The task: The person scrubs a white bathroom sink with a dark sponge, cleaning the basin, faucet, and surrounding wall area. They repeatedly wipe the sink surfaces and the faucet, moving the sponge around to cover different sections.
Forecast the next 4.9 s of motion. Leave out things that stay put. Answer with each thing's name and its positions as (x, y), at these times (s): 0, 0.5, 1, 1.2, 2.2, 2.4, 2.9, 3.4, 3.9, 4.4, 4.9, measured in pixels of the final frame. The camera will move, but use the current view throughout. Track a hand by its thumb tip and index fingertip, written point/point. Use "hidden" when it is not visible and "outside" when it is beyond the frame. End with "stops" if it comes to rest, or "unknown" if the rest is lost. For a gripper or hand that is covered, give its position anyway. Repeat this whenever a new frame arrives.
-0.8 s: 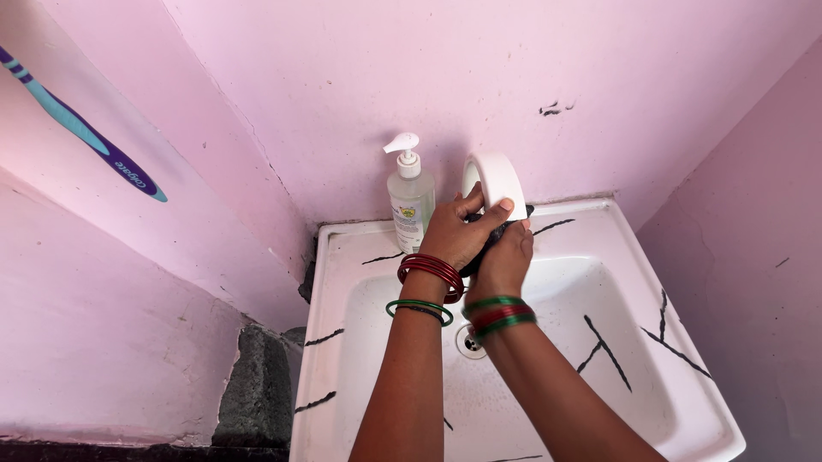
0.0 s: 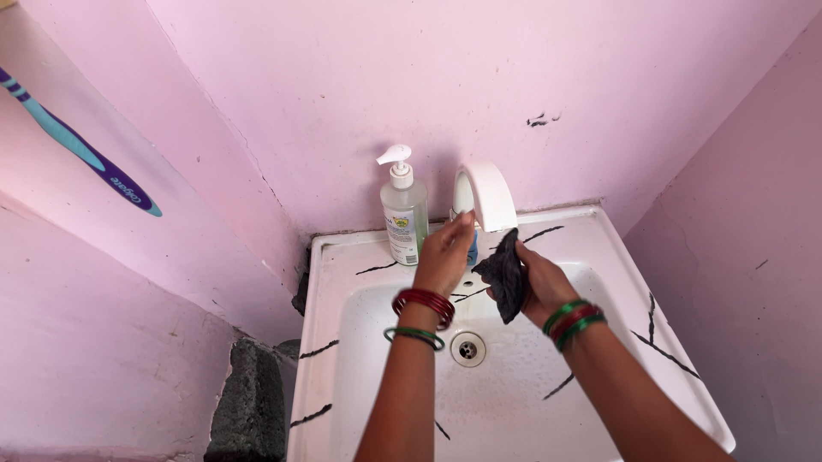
dark scrub sponge: (503, 275) (517, 265) (500, 255) (496, 252) (524, 255) (520, 260) (529, 254) (542, 249) (532, 257) (556, 278) (505, 263)
white curved faucet spout: (487, 190) (487, 190) (487, 190) (487, 190) (517, 181) (519, 182) (522, 177) (518, 176) (518, 179) (478, 198) (476, 197)
left hand: (471, 217)/(474, 214) (497, 263)/(499, 250) (489, 237)/(488, 219) (485, 234)/(489, 218) (515, 206)/(524, 208) (531, 206)/(536, 212) (541, 191)/(544, 204) (545, 193)/(541, 209) (543, 198)/(542, 214) (481, 208)/(488, 225) (499, 242)/(460, 219)
right hand: (522, 242)/(496, 253) (503, 269)/(522, 251) (486, 255)/(497, 242) (488, 252)/(492, 238) (528, 241)/(551, 223) (531, 235)/(546, 218) (542, 231)/(551, 210) (568, 216)/(550, 216) (560, 228)/(535, 245) (565, 252)/(579, 258) (514, 280)/(500, 253)

